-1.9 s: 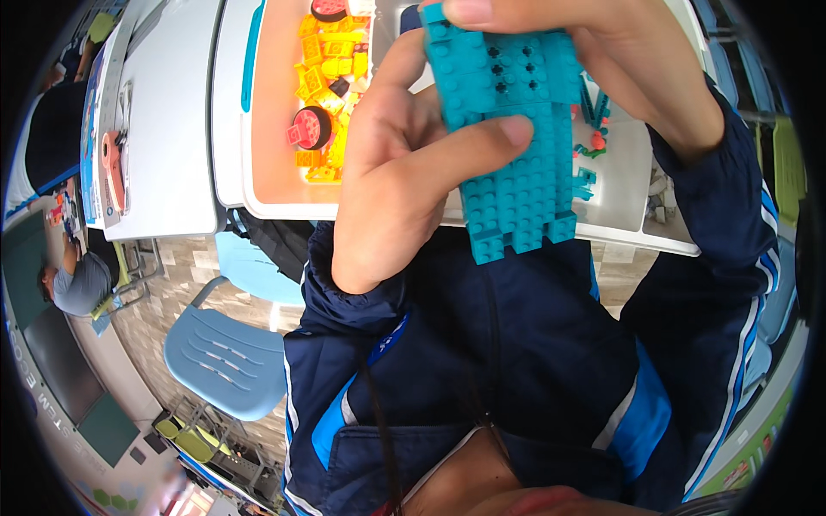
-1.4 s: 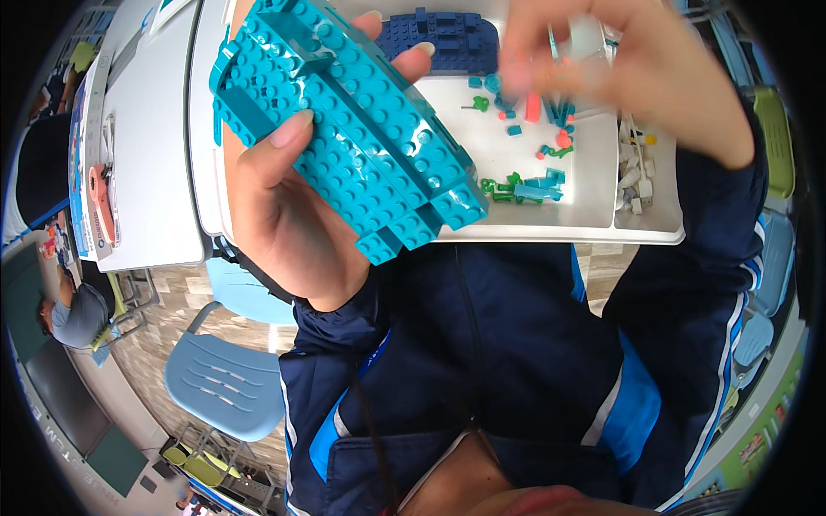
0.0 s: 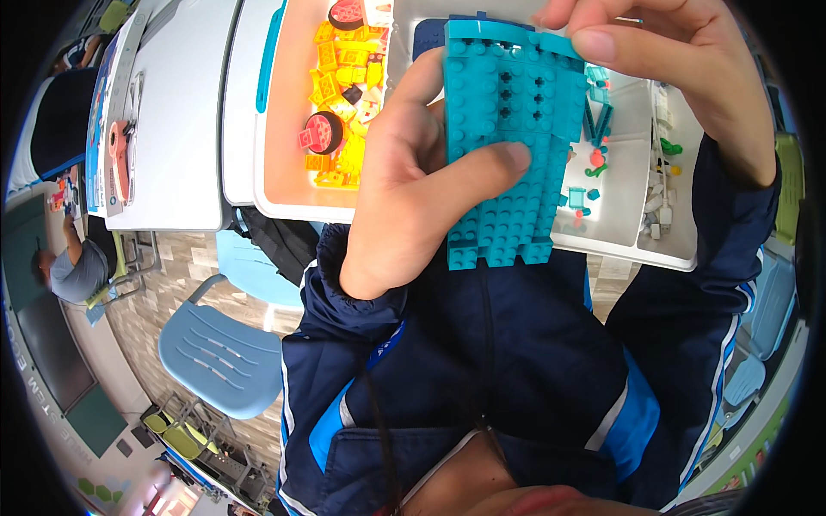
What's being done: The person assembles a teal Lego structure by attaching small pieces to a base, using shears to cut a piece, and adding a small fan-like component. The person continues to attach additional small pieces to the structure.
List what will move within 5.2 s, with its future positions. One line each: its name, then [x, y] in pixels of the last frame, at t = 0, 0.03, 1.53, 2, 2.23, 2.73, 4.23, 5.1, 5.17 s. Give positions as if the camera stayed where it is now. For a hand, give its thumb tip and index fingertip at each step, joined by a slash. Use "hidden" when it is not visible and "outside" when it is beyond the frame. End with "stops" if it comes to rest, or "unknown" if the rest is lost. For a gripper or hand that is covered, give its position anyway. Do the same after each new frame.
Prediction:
large teal Lego base structure: [508, 134] [510, 134] [421, 75] [419, 51] [434, 63] [438, 62] [420, 87] [464, 81] [463, 82]
teal Lego edge strip: [514, 34] [515, 32] hidden [303, 13] [324, 16] [335, 10] outside outside outside
curved teal Lego piece: hidden hidden [528, 166] [586, 105] [507, 35] [494, 33] hidden hidden hidden
left hand: [528, 162]/[502, 59] [530, 162]/[505, 58] [395, 40]/outside [432, 68]/outside [433, 43]/outside [446, 86]/outside [451, 60]/[425, 5] [461, 129]/[435, 11] [471, 136]/[437, 13]
right hand: [572, 52]/[561, 34] [579, 52]/[567, 33] [547, 176]/[540, 154] [601, 107]/[584, 76] [563, 57]/[546, 12] [539, 67]/[517, 13] [599, 127]/[596, 110] [517, 82]/[494, 66] [513, 81]/[493, 66]

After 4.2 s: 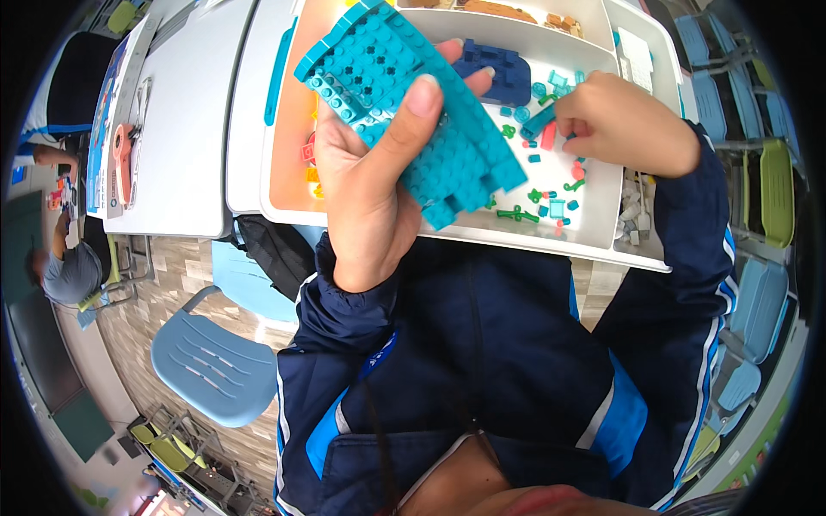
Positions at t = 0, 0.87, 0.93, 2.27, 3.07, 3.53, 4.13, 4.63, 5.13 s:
large teal Lego base structure: [410, 114] [449, 108] [448, 109] [457, 105] [427, 116] [468, 111] [478, 119] stops
teal Lego edge strip: [338, 35] [405, 28] [403, 29] [389, 18] [386, 24] [438, 26] [457, 36] [461, 51] [452, 32]
curved teal Lego piece: hidden [463, 119] [461, 120] hidden [377, 113] hidden hidden hidden hidden
curved teal Lego piece: [570, 146] [570, 146] [570, 146] [582, 137] [600, 83] [548, 78] [543, 84] [537, 108] hidden
left hand: [436, 90]/[416, 40] [446, 149]/[425, 45] [454, 156]/[427, 47] [435, 107]/[439, 52] [493, 133]/[456, 54] [515, 146]/[439, 43] [518, 155]/[442, 41] [515, 163]/[440, 51] [521, 142]/[459, 47]
right hand: [578, 145]/[575, 130] [493, 108]/[473, 94] [490, 107]/[472, 94] [592, 123]/[587, 114] [613, 88]/[590, 66] [583, 75]/[555, 34] [559, 80]/[537, 43] [548, 98]/[529, 54] [556, 53]/[513, 14]

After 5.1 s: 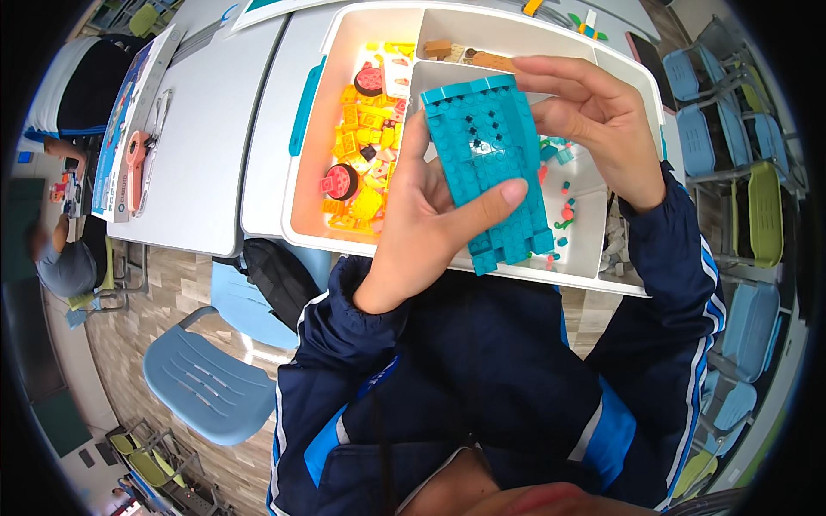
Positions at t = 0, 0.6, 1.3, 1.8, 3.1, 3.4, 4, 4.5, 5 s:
large teal Lego base structure: [488, 168] [390, 157] [325, 177] [328, 175] [335, 172] [384, 161] [405, 156] [428, 140] [375, 153]
flat rounded teal Lego plate: [539, 162] [539, 162] [522, 150] [473, 149] [485, 218] stops
small teal Lego brick: hidden hidden hidden hidden hidden hidden hidden [568, 149] [495, 154]
left hand: [519, 185]/[471, 100] [323, 150]/[347, 80] [283, 178]/[307, 103] [289, 179]/[309, 105] [285, 174]/[320, 101] [319, 159]/[359, 92] [367, 128]/[394, 92] [406, 142]/[403, 77] [416, 172]/[348, 100]
right hand: [551, 110]/[518, 75] [564, 91]/[545, 80] [548, 159]/[534, 145] [512, 163]/[499, 153] [511, 179]/[497, 181] [551, 236]/[557, 228] [554, 243]/[551, 240] [578, 155]/[563, 138] [504, 176]/[505, 156]

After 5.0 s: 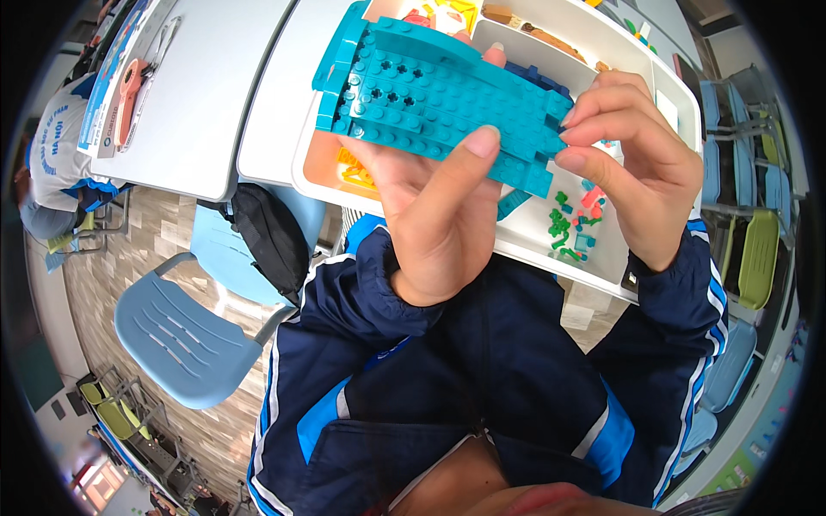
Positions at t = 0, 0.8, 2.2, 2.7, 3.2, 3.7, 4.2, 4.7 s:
large teal Lego base structure: [439, 101] [458, 88] [513, 107] [506, 108] [533, 128] [523, 122] [538, 135] [541, 127]
small teal Lego brick: hidden hidden hidden hidden hidden [576, 183] [634, 155] [604, 161]
left hand: [490, 134]/[411, 35] [392, 79]/[431, 28] [559, 145]/[522, 62] [547, 150]/[514, 65] [561, 166]/[521, 50] [499, 167]/[512, 44] [581, 163]/[551, 102] [580, 150]/[561, 113]
right hand: [564, 162]/[573, 142] [606, 131]/[605, 114] [585, 177]/[579, 158] [587, 182]/[580, 164] [595, 187]/[597, 178] [587, 190]/[584, 179] [647, 175]/[630, 126] [624, 175]/[610, 152]

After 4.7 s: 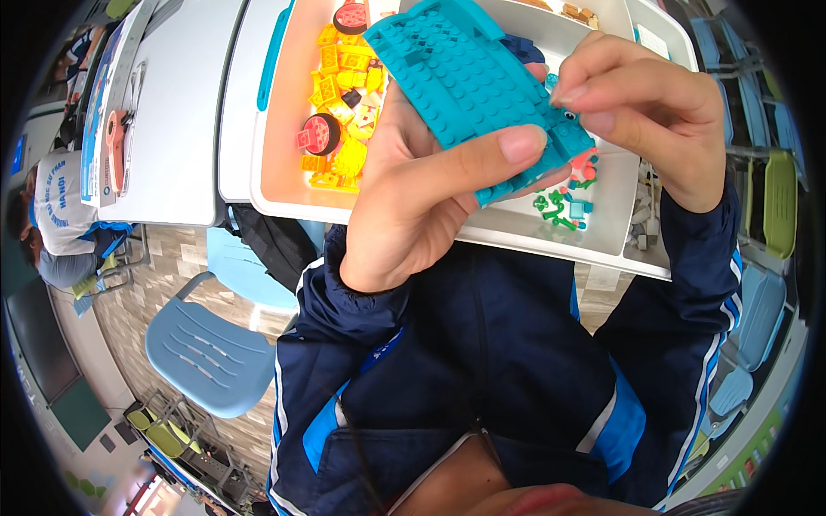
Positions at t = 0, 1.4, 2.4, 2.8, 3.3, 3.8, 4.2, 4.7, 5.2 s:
large teal Lego base structure: [478, 93] [453, 85] [471, 93] [477, 95] [478, 101] [451, 100] [388, 169] [327, 75] [191, 118]
small teal Lego brick: hidden hidden [577, 120] [564, 119] [552, 133] hidden hidden hidden hidden
left hand: [518, 110]/[509, 69] [500, 115]/[461, 28] [518, 139]/[482, 50] [509, 120]/[506, 70] [499, 125]/[497, 70] [440, 190]/[454, 76] [341, 200]/[375, 61] [263, 133]/[315, 5] [135, 144]/[173, 47]
right hand: [599, 129]/[572, 103] [598, 201]/[597, 190] [603, 126]/[590, 110] [575, 126]/[565, 108] [592, 146]/[579, 121] [594, 133]/[571, 97] [584, 135]/[555, 100] [637, 51]/outside [522, 186]/[498, 171]

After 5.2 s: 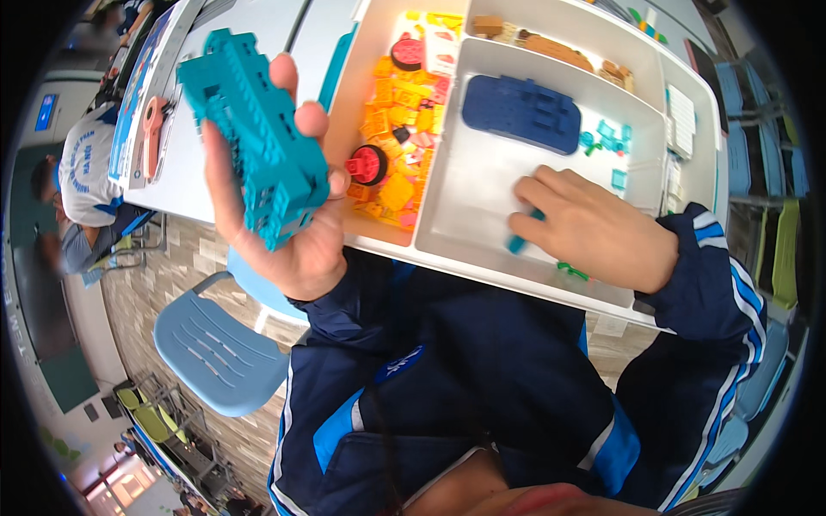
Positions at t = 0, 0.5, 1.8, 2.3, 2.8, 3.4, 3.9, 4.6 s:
large teal Lego base structure: [256, 135] [276, 148] [246, 152] [250, 154] [336, 165] [387, 200] [393, 190] [511, 197]
flat rounded teal Lego plate: [525, 232] [580, 210] [597, 211] stops
teal and yellow Lego beam with grey cord: hidden hidden hidden hidden [602, 7] [602, 7] [596, 4] outside
left hand: [194, 149]/[243, 59] [231, 151]/[268, 86] [216, 147]/[249, 86] [220, 154]/[255, 98] [337, 203]/[360, 147] [411, 254]/[422, 177] [414, 248]/[416, 158] [507, 239]/[486, 138]
right hand: [552, 238]/[531, 221] [603, 210]/[594, 197] [631, 177]/[624, 174] [647, 127]/[646, 113] [637, 133]/[632, 99] [643, 134]/[640, 94] [617, 12]/outside outside

